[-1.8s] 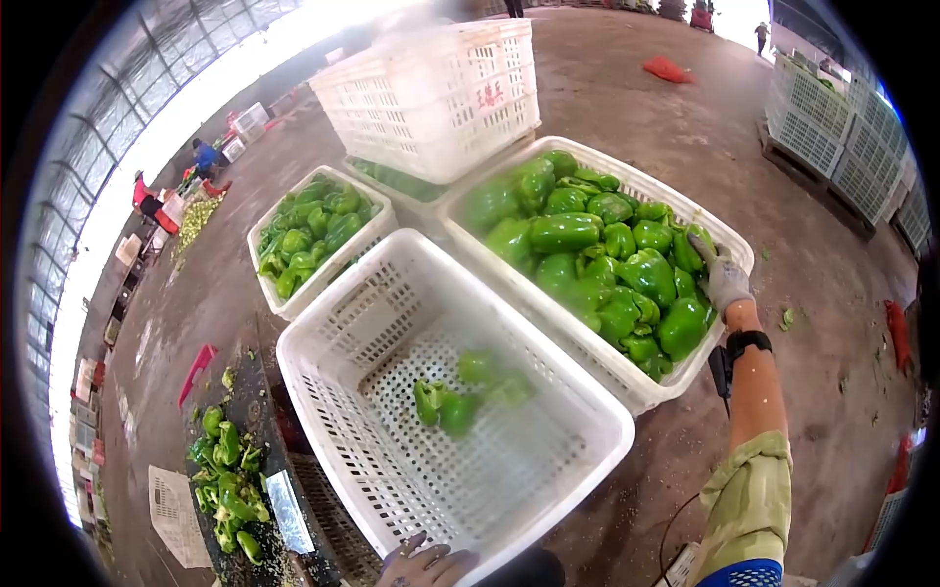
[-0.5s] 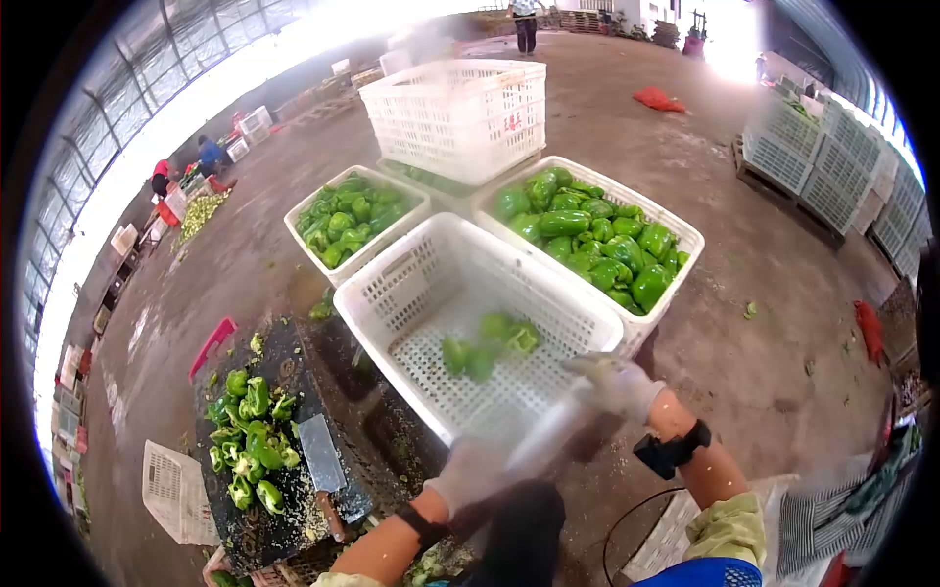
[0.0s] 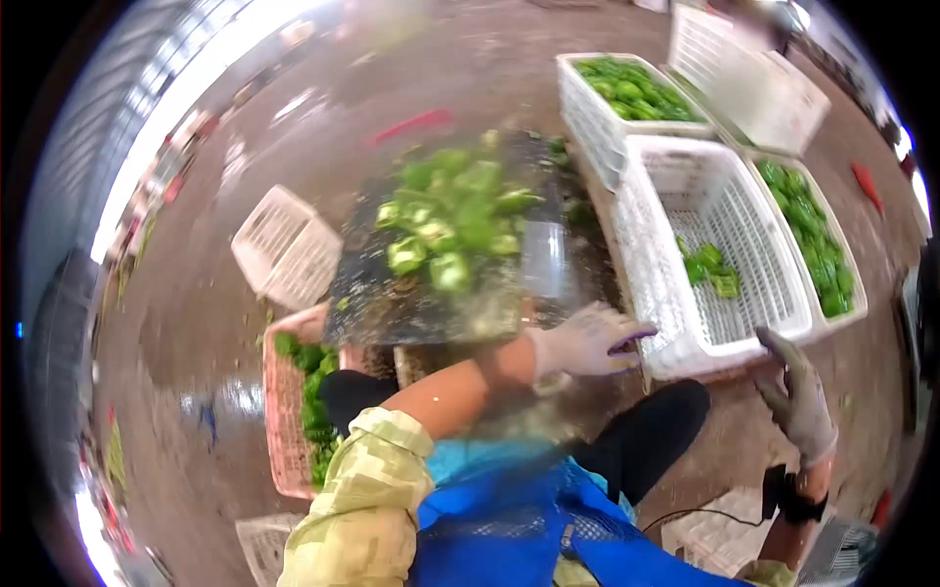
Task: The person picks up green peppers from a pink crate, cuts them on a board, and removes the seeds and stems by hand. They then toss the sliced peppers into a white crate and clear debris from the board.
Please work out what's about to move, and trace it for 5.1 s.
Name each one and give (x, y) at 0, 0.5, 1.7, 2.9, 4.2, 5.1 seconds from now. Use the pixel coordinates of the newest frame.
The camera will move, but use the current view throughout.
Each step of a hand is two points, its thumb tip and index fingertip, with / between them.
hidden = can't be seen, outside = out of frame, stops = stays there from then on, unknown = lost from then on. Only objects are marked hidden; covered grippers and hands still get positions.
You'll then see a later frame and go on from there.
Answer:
green pepper half: (449, 271) (449, 271) (423, 314) (468, 285) hidden hidden
large split green pepper: (476, 230) (476, 230) (476, 230) (476, 230) (437, 263) (426, 304)
left hand: (632, 361)/(652, 325) (344, 287)/(355, 275) (384, 295)/(397, 296) (393, 306)/(394, 270) (386, 277)/(420, 275) (415, 310)/(424, 292)
right hand: (763, 381)/(765, 329) (430, 306)/(426, 276) (406, 328)/(410, 310) (440, 290)/(434, 280) (443, 287)/(436, 277) (463, 303)/(455, 288)

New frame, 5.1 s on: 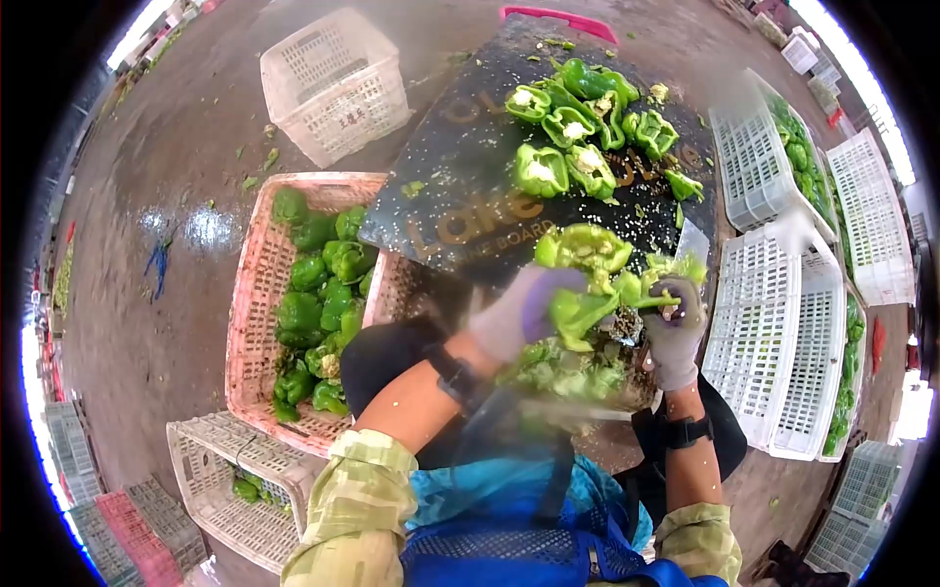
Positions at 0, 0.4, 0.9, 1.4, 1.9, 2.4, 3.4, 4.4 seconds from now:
large split green pepper: (585, 276) (564, 242) (558, 263) (579, 285) (571, 284) (633, 276) (625, 298) (612, 313)
torn green pepper piece: hidden (647, 260) (619, 269) hidden hidden hidden hidden hidden
left hand: (583, 287)/(600, 264) (576, 262)/(575, 226) (556, 269)/(572, 242) (584, 271)/(601, 240) (556, 260)/(557, 220) (553, 229)/(586, 233) (620, 319)/(608, 289) (595, 347)/(592, 306)
right hand: (642, 308)/(652, 289) (661, 268)/(664, 249) (634, 272)/(625, 251) (711, 284)/(714, 252) (638, 304)/(630, 251) (648, 288)/(659, 254) (638, 319)/(651, 282) (633, 332)/(636, 283)

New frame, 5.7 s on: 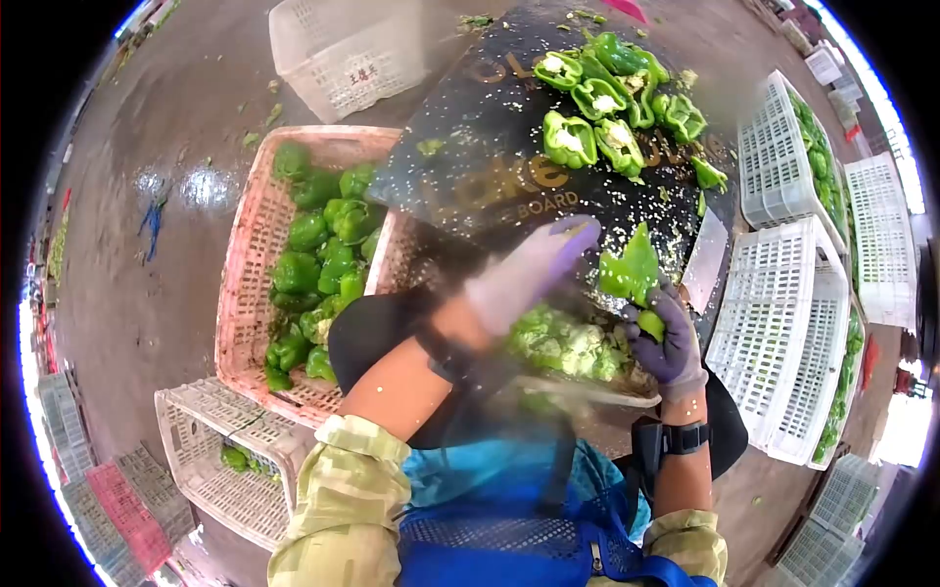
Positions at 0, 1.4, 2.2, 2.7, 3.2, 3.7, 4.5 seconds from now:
large split green pepper: (632, 273) (852, 323) hidden hidden hidden hidden hidden
green pepper half: (618, 147) (618, 147) (612, 210) (618, 296) (604, 307) (608, 289) (609, 314)
left hand: (602, 264)/(606, 232) (587, 214)/(600, 225) (591, 189)/(623, 207) (655, 276)/(672, 283) (647, 280)/(662, 273) (644, 325)/(643, 254) (634, 339)/(647, 289)
right hand: (643, 303)/(644, 276) (831, 344)/(826, 301) (635, 241)/(645, 185) (627, 332)/(650, 280) (600, 339)/(620, 282) (591, 326)/(630, 282) (609, 346)/(610, 316)

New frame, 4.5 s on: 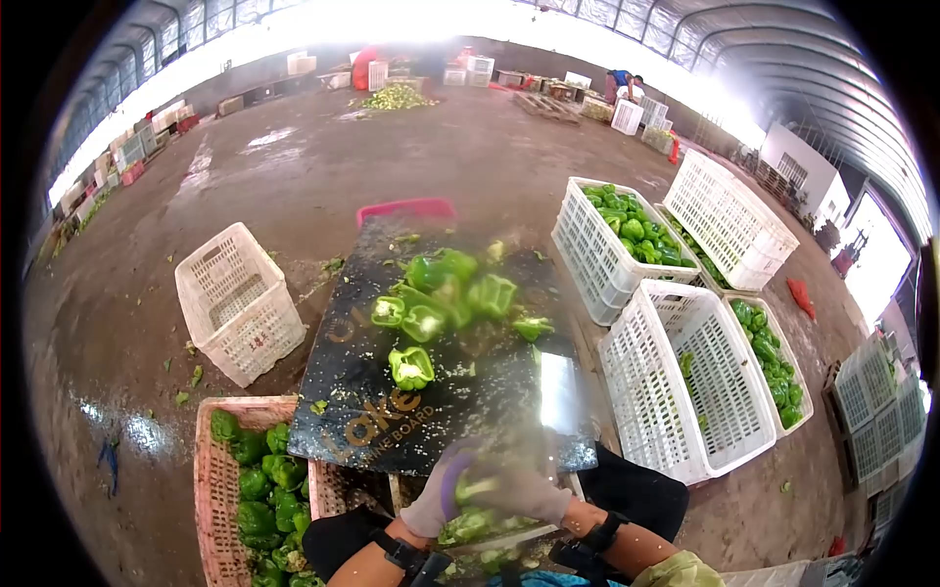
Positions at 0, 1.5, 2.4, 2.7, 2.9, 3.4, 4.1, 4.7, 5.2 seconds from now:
green pepper half: (479, 478) (568, 395) hidden hidden hidden hidden hidden hidden hidden
small green pepper piece: (532, 327) (532, 327) (526, 333) (497, 434) (493, 455) (479, 452) (522, 372) (551, 348) hidden
left hand: (491, 488)/(484, 453) (444, 425)/(466, 423) (461, 418)/(469, 407) (481, 430)/(485, 404) (483, 444)/(489, 422) (473, 440)/(483, 426) (450, 432)/(462, 418) (439, 415)/(448, 407) (434, 416)/(444, 407)
right hand: (469, 500)/(469, 481) (606, 407)/(583, 391) (528, 348)/(523, 333) (516, 432)/(497, 424) (505, 455)/(497, 447) (488, 462)/(487, 437) (549, 432)/(542, 428) (554, 361)/(560, 329) (666, 331)/(655, 314)

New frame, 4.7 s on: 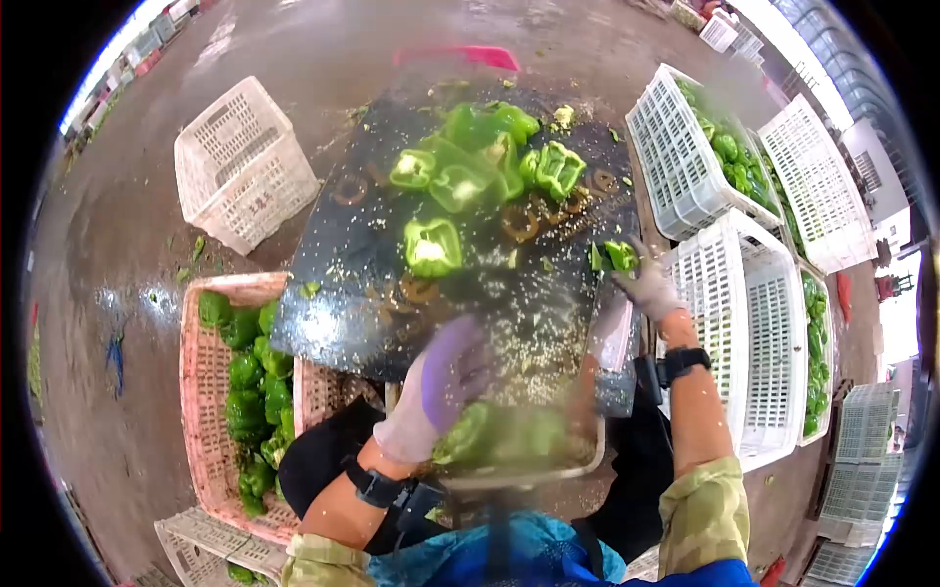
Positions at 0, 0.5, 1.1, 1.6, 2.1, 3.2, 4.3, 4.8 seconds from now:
green pepper half: (432, 247) (432, 247) (427, 253) (483, 427) (450, 378) (522, 378) (775, 369) hidden
left hand: (456, 334)/(471, 318) (450, 332)/(466, 317) (366, 316)/(384, 301) (501, 413)/(513, 370) (418, 350)/(470, 333) (510, 398)/(523, 373) (506, 434)/(508, 409) (464, 388)/(451, 350)
right hand: (616, 275)/(633, 236) (758, 293)/(750, 264) (425, 279)/(423, 250) (476, 467)/(480, 416) (514, 453)/(517, 413) (559, 383)/(514, 371) (720, 275)/(705, 245) (458, 193)/(447, 185)

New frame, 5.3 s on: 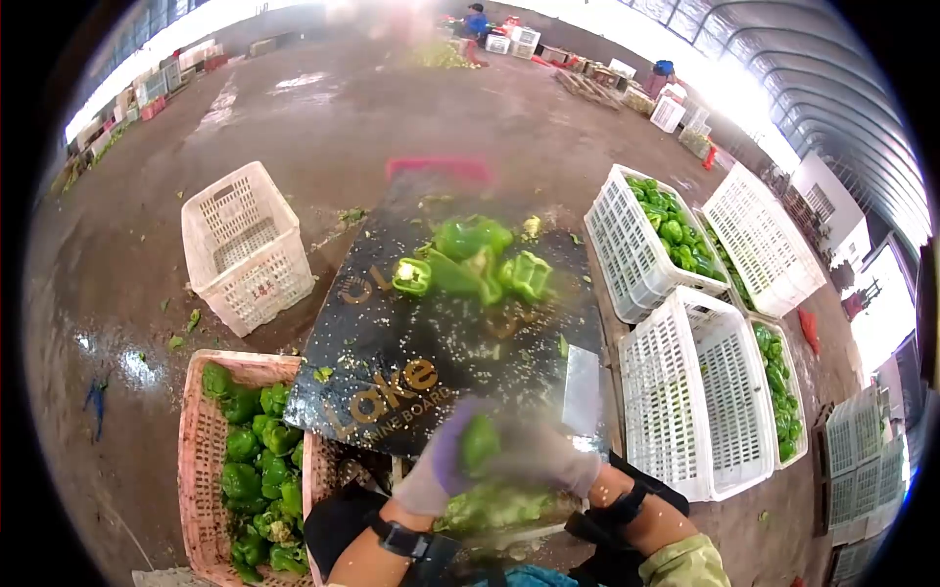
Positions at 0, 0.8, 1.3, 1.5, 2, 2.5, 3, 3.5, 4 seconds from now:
green pepper half: (479, 443) (486, 463) (487, 483) (469, 459) (485, 455) (463, 444) (475, 457) stops
left hand: (500, 458)/(494, 400) (479, 429)/(496, 426) (492, 433)/(511, 444) (460, 408)/(479, 416) (472, 410)/(489, 417) (449, 397)/(471, 403) (452, 414)/(473, 419) (456, 410)/(476, 414) (447, 414)/(469, 419)
right hand: (485, 469)/(485, 444) (471, 485)/(485, 453) (484, 489)/(480, 463) (512, 486)/(516, 462) (494, 453)/(492, 456) (518, 489)/(513, 456) (481, 457)/(489, 457) (495, 472)/(494, 444) (484, 474)/(485, 462)

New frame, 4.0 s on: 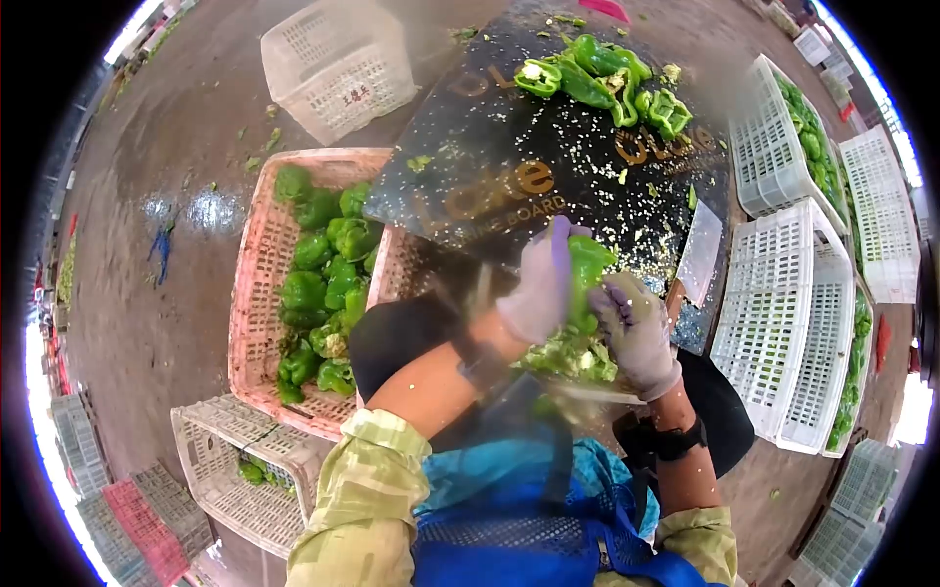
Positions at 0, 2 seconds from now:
green pepper half: (586, 277) (709, 295)
left hand: (566, 218)/(588, 233) (594, 223)/(605, 216)
right hand: (596, 301)/(600, 287) (722, 309)/(706, 286)

